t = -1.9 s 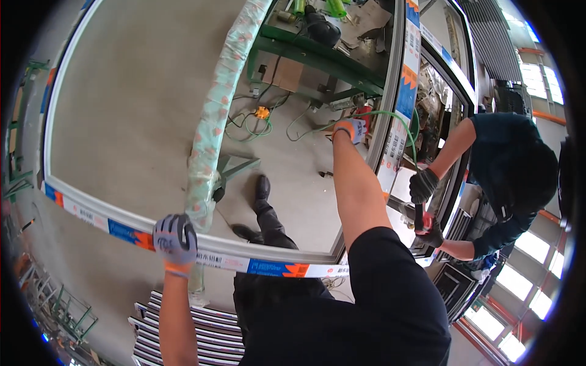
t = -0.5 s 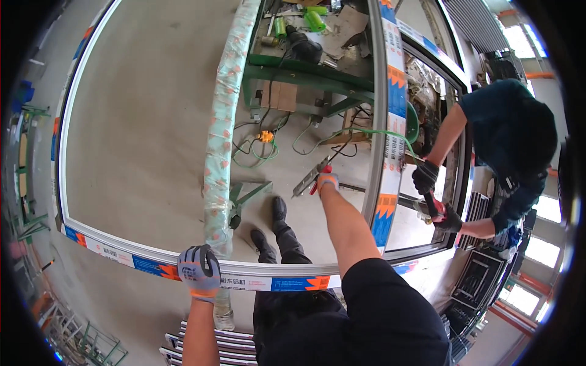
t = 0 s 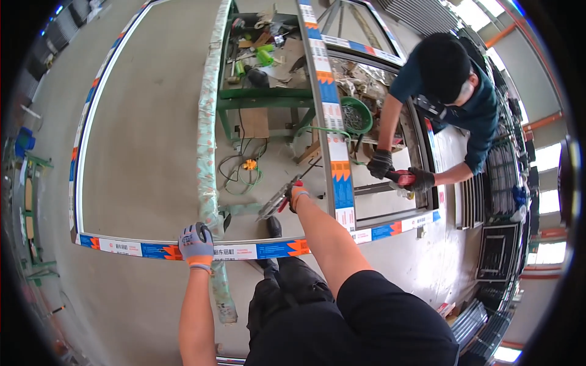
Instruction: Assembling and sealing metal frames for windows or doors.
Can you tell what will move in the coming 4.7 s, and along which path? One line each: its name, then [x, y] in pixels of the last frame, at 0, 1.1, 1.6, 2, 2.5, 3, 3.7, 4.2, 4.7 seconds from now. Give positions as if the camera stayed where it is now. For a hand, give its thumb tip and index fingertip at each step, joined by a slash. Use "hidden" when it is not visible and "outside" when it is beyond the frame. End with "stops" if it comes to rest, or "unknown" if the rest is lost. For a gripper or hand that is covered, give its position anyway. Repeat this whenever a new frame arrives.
caulking gun with white sealant cartridge: [281, 198] [337, 270] [397, 250] [416, 227] [412, 240] [415, 257] [412, 263] [413, 259] [409, 270]
metal pliers: hidden hidden [350, 145] [350, 145] [311, 128] [308, 140] [306, 142] [305, 144] hidden
left hand: [197, 238]/[192, 235] [317, 270]/[322, 249] [390, 249]/[398, 237] [370, 203]/[371, 191] [302, 134]/[292, 122] [298, 140]/[288, 137] [294, 141]/[279, 136] [297, 140]/[281, 135] [295, 141]/[284, 138]
right hand: [280, 205]/[280, 203] [350, 300]/[347, 285] [406, 279]/[401, 259] [424, 258]/[420, 239] [429, 269]/[426, 250] [442, 280]/[435, 266] [436, 285]/[438, 271] [440, 289]/[439, 267] [434, 296]/[435, 287]

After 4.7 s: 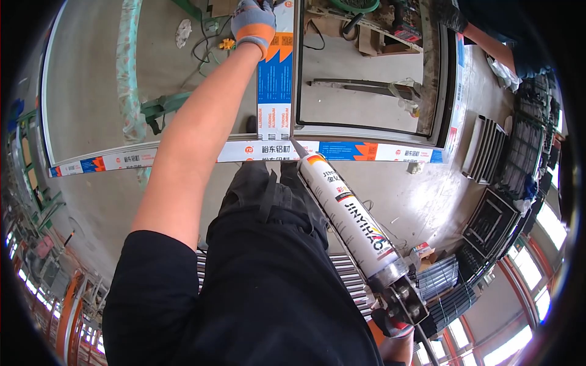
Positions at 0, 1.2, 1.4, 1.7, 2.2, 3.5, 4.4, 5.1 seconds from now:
caulking gun with white sealant cartridge: [371, 245] [361, 254] [362, 254] [363, 252] [368, 245] [385, 173] [403, 80] [410, 153]
left hand: [263, 1]/outside outside outside outside [265, 0]/outside [265, 5]/outside [264, 10]/[249, 3] outside
right hand: [376, 307]/[386, 296] [362, 308]/[368, 292] [364, 305]/[370, 288] [367, 304]/[375, 286] [367, 310]/[379, 292] [384, 243]/[399, 218] [400, 158]/[411, 122] [393, 230]/[410, 193]

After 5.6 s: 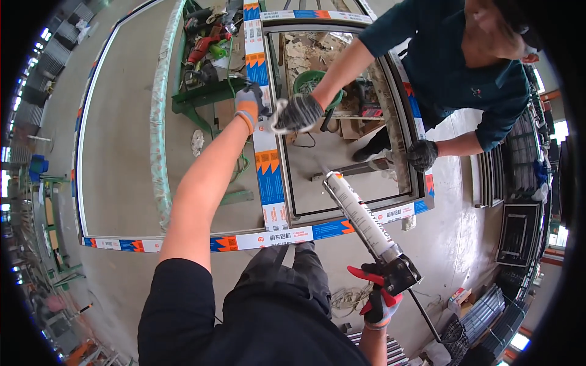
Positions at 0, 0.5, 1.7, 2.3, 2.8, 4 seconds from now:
caulking gun with white sealant cartridge: [377, 242] [365, 260] [329, 274] [295, 273] stops
left hand: [260, 80]/[263, 88] outside [223, 153]/[220, 141] [258, 118]/[268, 107] [264, 118]/[262, 120] [266, 105]/[268, 109]
right hand: [372, 294]/[385, 266] [366, 310]/[378, 282] [344, 320]/[351, 293] [292, 321]/[309, 297] [286, 321]/[305, 299] [287, 319]/[305, 296]

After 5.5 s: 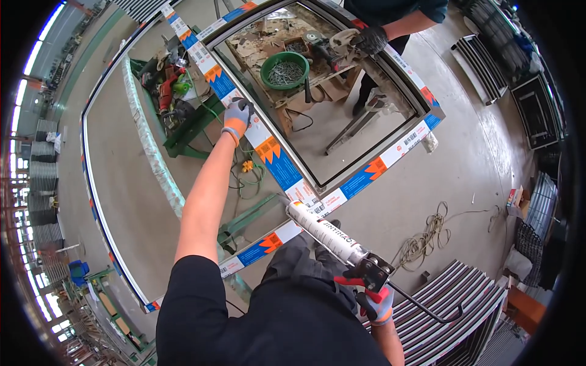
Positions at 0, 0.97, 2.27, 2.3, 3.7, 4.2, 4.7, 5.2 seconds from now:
caulking gun with white sealant cartridge: [346, 249] [338, 249] [326, 237] stops
left hand: [247, 102]/[250, 103] [243, 105]/[248, 109] [239, 112]/[237, 110] [241, 110]/[241, 111] stops
right hand: [355, 296]/[360, 267] [354, 290]/[352, 272] [344, 280]/[344, 256] [345, 277]/[343, 257] [336, 280]/[342, 255] [338, 282]/[343, 257] [343, 276]/[345, 257] [339, 282]/[346, 258]

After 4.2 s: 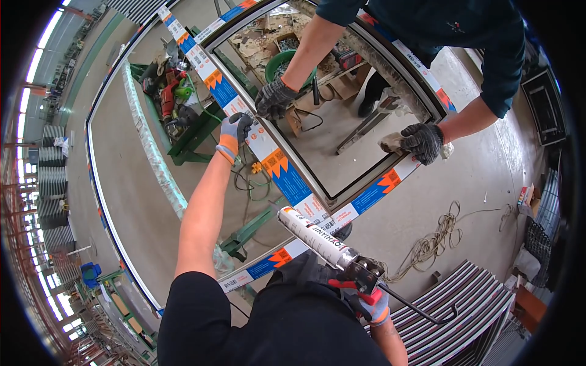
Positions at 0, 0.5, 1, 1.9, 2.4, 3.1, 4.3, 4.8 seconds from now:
caulking gun with white sealant cartridge: [333, 251] [333, 251] [333, 251] [332, 251] [334, 252] [336, 250] [255, 202] [257, 143]
left hand: [248, 117]/[249, 121] [248, 117]/[250, 120] [248, 117]/[250, 119] [249, 118]/[251, 119] [248, 114]/[250, 116] [190, 154]/[181, 150] [214, 272]/[209, 269] [218, 278]/[211, 275]
right hand: [347, 299]/[353, 274] [352, 294]/[354, 275] [348, 299]/[356, 274] [353, 298]/[357, 268] [352, 298]/[356, 275] [357, 295]/[357, 269] [263, 218]/[269, 215] [255, 146]/[260, 144]

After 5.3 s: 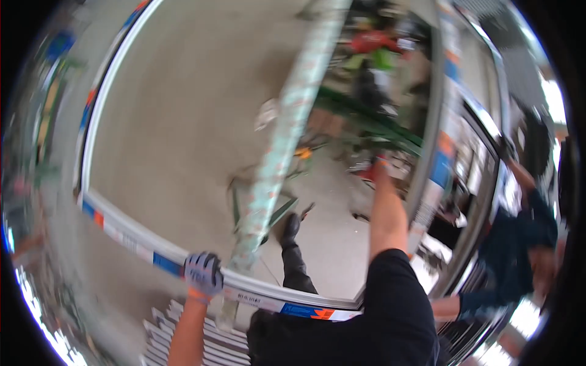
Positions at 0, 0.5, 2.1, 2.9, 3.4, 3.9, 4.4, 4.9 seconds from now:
caulking gun with white sealant cartridge: [368, 163] [370, 150] hidden hidden hidden hidden hidden hidden
large aluminium window frame with printed tape: [447, 119] [447, 119] [447, 119] [447, 119] [447, 119] [447, 119] outside outside
left hand: [220, 271]/[219, 262] [233, 258]/[227, 254] [178, 320]/[178, 322] [98, 206]/[95, 205] [77, 144]/[80, 147] [93, 91]/[96, 95] outside outside
right hand: [376, 153]/[372, 153] [379, 146]/[381, 145] [201, 206]/[206, 196] [117, 175]/[127, 174] [109, 115]/[122, 112] [130, 55]/[144, 53] [145, 36]/[152, 41] [146, 16]/[153, 20]

